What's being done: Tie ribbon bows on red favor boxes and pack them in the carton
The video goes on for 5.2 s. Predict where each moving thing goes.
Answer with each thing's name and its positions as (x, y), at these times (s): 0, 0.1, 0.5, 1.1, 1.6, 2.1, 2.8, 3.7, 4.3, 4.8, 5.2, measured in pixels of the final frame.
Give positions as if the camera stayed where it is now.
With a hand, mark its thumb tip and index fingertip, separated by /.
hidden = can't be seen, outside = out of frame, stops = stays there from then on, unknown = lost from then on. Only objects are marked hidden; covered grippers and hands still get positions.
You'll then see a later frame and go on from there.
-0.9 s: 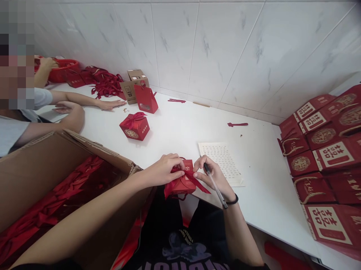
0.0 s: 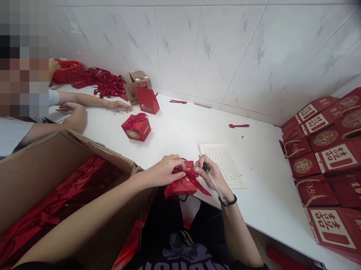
clear pen with black grip: (214, 183) (214, 181) (218, 177) (221, 180) (218, 175) (220, 176) (217, 179) (215, 181) (219, 184) (217, 186) (219, 206)
right hand: (194, 168)/(201, 169) (194, 166)/(200, 167) (195, 166)/(201, 167) (197, 171)/(203, 170) (197, 169)/(200, 167) (197, 168)/(200, 169) (193, 172)/(197, 170) (193, 161)/(193, 167) (203, 163)/(201, 160) (202, 166)/(201, 166) (199, 184)/(204, 188)

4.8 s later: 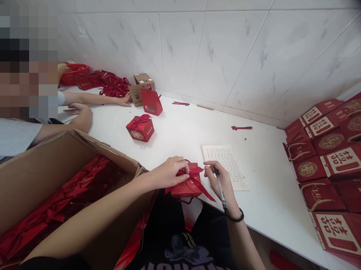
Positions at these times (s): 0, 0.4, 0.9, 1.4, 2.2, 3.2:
clear pen with black grip: (220, 187) (222, 207) (229, 211) (183, 212) (175, 215) (214, 220)
right hand: (205, 167)/(204, 167) (202, 185)/(207, 189) (208, 187)/(214, 191) (173, 196)/(176, 198) (174, 194)/(171, 202) (202, 192)/(207, 195)

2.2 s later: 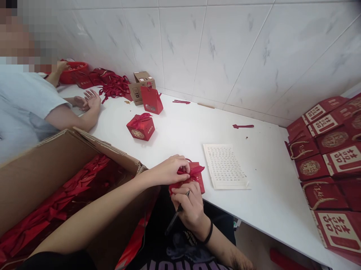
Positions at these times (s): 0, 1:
clear pen with black grip: (177, 214) (217, 219)
right hand: (177, 192)/(173, 201) (204, 190)/(209, 193)

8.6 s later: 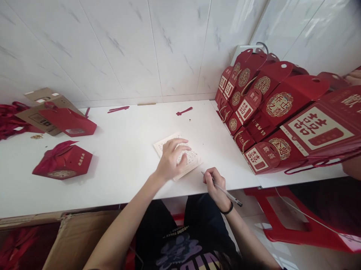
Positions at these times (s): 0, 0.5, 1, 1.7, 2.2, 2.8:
clear pen with black grip: (223, 191) (225, 176) (215, 170) (213, 166) stops
left hand: (184, 152)/(186, 148) (189, 157)/(189, 147) stops
right hand: (207, 172)/(206, 178) (207, 165)/(207, 173) (196, 160)/(200, 166) (196, 161)/(204, 169) stops

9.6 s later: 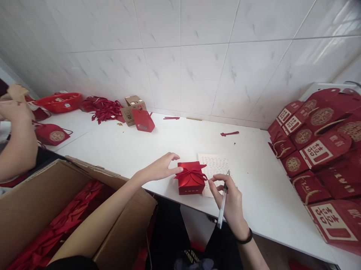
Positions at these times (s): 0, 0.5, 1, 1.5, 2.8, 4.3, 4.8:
clear pen with black grip: (223, 200) (180, 197) (180, 197) (182, 199) (213, 186) stops
left hand: (182, 167)/(181, 159) (187, 169)/(186, 172) (191, 173)/(190, 175) (192, 175)/(189, 174) (190, 172)/(189, 170) (192, 175)/(193, 175) (192, 175)/(192, 176)
right hand: (210, 180)/(213, 180) (179, 184)/(175, 181) (182, 184)/(177, 183) (181, 182)/(178, 188) (201, 172)/(204, 172) (202, 170)/(205, 168) (199, 172)/(202, 170)

